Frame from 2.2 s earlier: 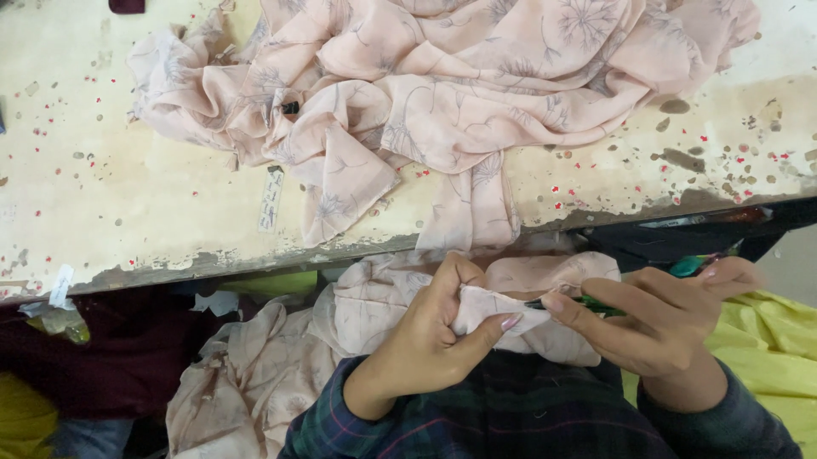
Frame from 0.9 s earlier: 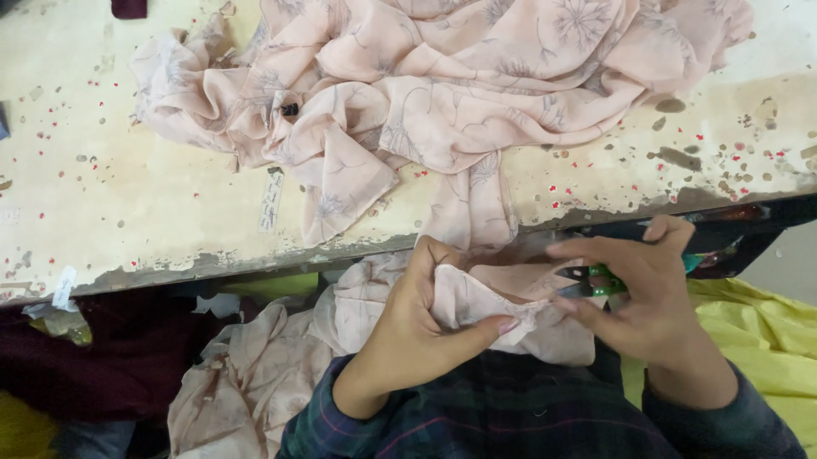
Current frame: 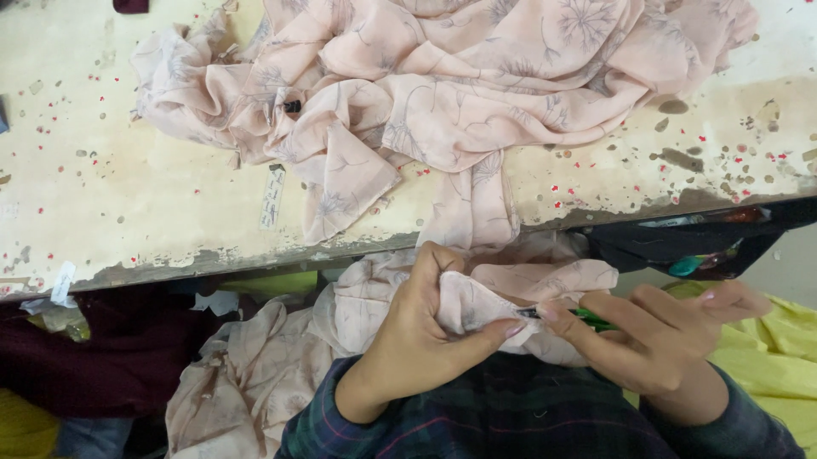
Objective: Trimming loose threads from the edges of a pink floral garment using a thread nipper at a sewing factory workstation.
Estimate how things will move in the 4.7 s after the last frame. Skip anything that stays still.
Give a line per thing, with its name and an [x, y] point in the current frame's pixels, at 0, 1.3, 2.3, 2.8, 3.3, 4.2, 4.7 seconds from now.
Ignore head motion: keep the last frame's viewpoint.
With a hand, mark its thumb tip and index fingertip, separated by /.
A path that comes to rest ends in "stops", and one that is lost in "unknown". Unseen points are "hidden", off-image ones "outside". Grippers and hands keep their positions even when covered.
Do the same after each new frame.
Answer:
green thread nipper: [572, 316] [585, 344] [586, 310] [599, 325] hidden hidden [590, 272]
left hand: [513, 322]/[463, 285] [515, 323]/[462, 273] [514, 318]/[468, 279] [521, 318]/[468, 284] [512, 319]/[466, 283] [511, 316]/[463, 281] [419, 313]/[408, 277]
right hand: [549, 307]/[545, 315] [538, 306]/[534, 298] [567, 291]/[564, 311] [562, 304]/[557, 301] [758, 316]/[752, 319] [742, 326]/[740, 308] [582, 280]/[568, 258]

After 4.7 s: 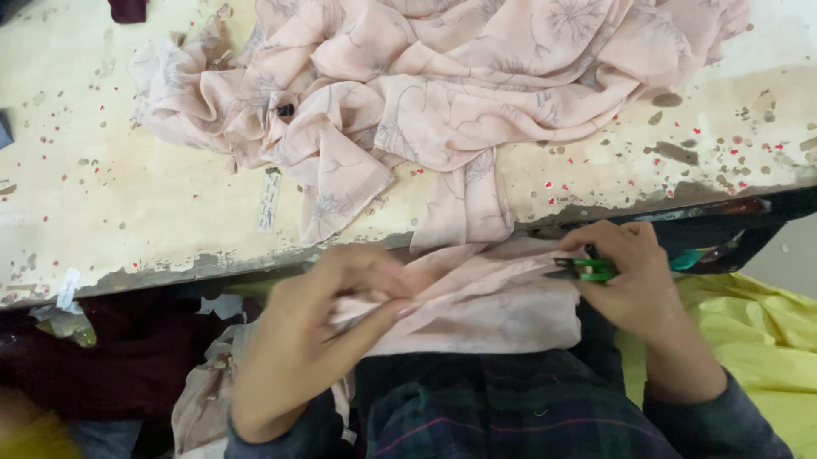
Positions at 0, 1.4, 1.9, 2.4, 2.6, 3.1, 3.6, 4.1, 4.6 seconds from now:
pink floral garment: [447, 147] [454, 151] [450, 195] [452, 156] [451, 153] [445, 155] [447, 159] [449, 152] [449, 150]
green thread nipper: [587, 268] [807, 277] [679, 287] [553, 297] [503, 301] [556, 294] [649, 264] [627, 294] hidden
left hand: [409, 311]/[398, 275] [306, 291]/[319, 289] [100, 291]/[85, 290] [400, 299]/[408, 306] [336, 301]/[353, 310] [228, 312]/[247, 324] [103, 360]/[83, 350] [449, 309]/[456, 274] [497, 324]/[456, 317]
right hand: [580, 276]/[565, 254] [721, 315]/[731, 257] unknown

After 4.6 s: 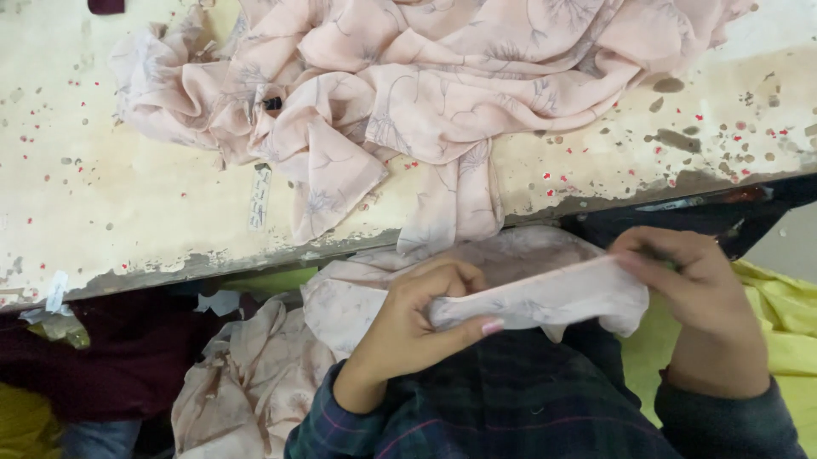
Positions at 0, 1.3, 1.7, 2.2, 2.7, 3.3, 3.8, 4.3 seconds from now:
green thread nipper: hidden [565, 306] [578, 283] [663, 300] [635, 252] [706, 254] [585, 286] [580, 281]
left hand: [497, 323]/[455, 317] [508, 315]/[467, 306] [505, 321]/[458, 307] [338, 326]/[293, 328] [280, 349]/[229, 347] [230, 300]/[195, 317] [547, 316]/[520, 307] [520, 287]/[536, 287]
right hand: [622, 260]/[610, 262] [545, 300]/[538, 308] [550, 330]/[540, 264] [634, 316]/[614, 304] [627, 264]/[620, 245] [669, 258]/[660, 253] [560, 299]/[546, 283] [584, 297]/[562, 262]

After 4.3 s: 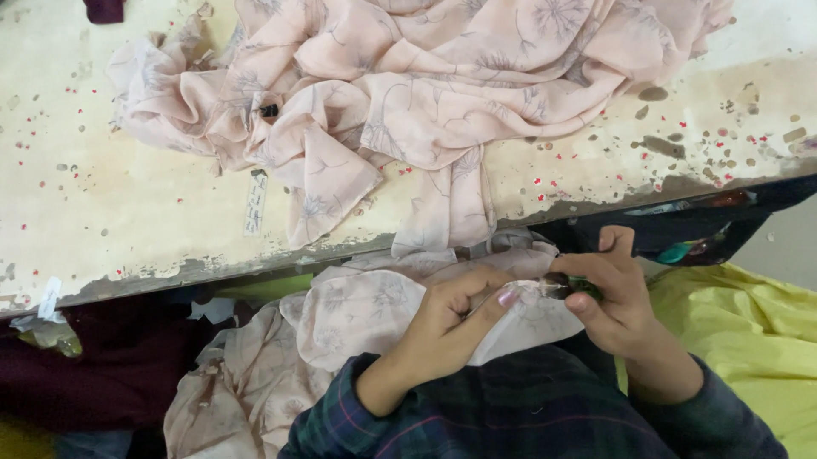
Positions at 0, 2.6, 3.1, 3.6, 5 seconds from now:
pink floral garment: [435, 147] [466, 139] [494, 237] [476, 218] [465, 210]
green thread nipper: [572, 286] hidden hidden [777, 226] [795, 301]
left hand: [513, 291]/[529, 292] [165, 107]/[133, 71] [235, 434]/[284, 408] [285, 371]/[302, 371] [423, 192]/[421, 160]
right hand: [575, 302]/[554, 268] [599, 406]/[594, 404] unknown

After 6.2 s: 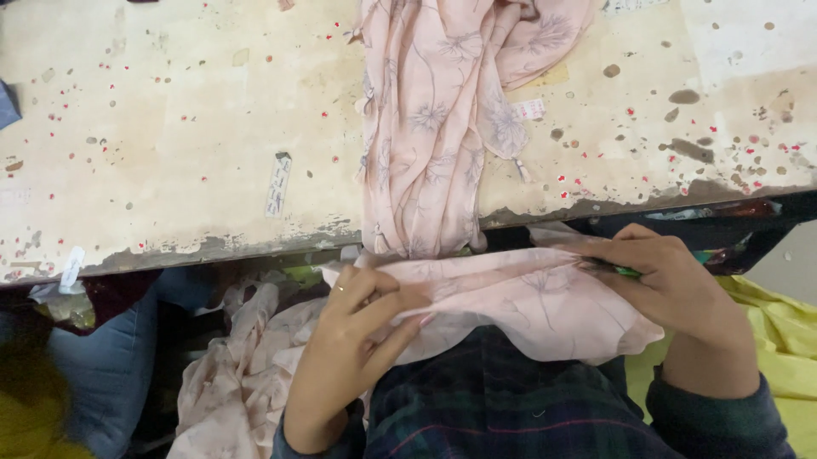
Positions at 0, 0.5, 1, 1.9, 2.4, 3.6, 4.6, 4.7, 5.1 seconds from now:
pink floral garment: [447, 217] [444, 209] [447, 205] stops
green thread nipper: [613, 268] [580, 274] [547, 291] [636, 352] [594, 316] [572, 307] [664, 226] [624, 233] [535, 289]
left hand: [425, 317]/[426, 304] [527, 319]/[524, 285] [508, 270]/[518, 287] [507, 309]/[496, 319] [523, 327]/[509, 341] [519, 326]/[508, 342] [465, 285]/[456, 296] [469, 280]/[462, 288] [482, 284]/[474, 294]
right hand: [590, 271]/[561, 245] [551, 278]/[536, 263] [549, 295]/[548, 273] [594, 365]/[580, 345] [564, 300]/[540, 315] [557, 303]/[532, 298] [629, 219]/[641, 211] [598, 237]/[606, 207] [539, 289]/[546, 273]

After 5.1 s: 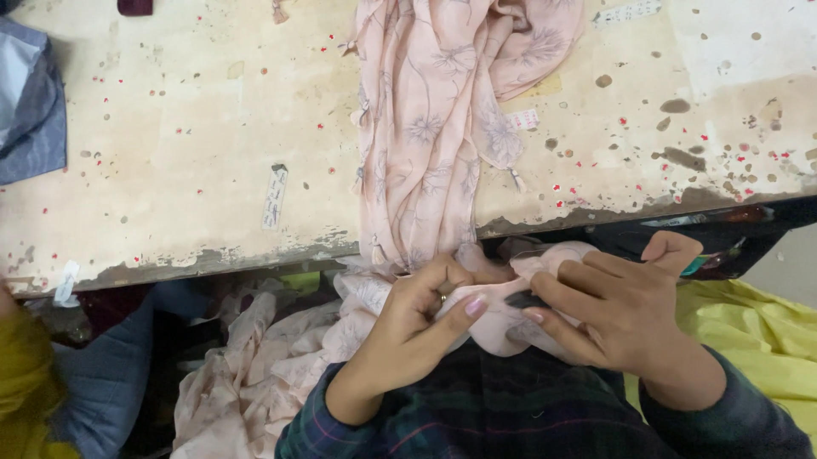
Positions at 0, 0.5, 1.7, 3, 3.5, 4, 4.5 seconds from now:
pink floral garment: [443, 217] [443, 219] [445, 224] [525, 238] [503, 214] [497, 202] [499, 196]
green thread nipper: [530, 300] [607, 360] [611, 309] hidden [559, 273] [577, 280] [635, 249]
left hand: [476, 297]/[468, 306] [483, 337]/[456, 369] [434, 380]/[417, 340] [363, 304]/[383, 286] [440, 306]/[450, 329] [410, 285]/[392, 314] [516, 314]/[527, 304]
right hand: [533, 300]/[540, 283] [553, 356]/[563, 331] [601, 349]/[567, 318] [799, 257]/[811, 250] [524, 280]/[525, 269] [543, 290]/[531, 282] [600, 249]/[601, 280]

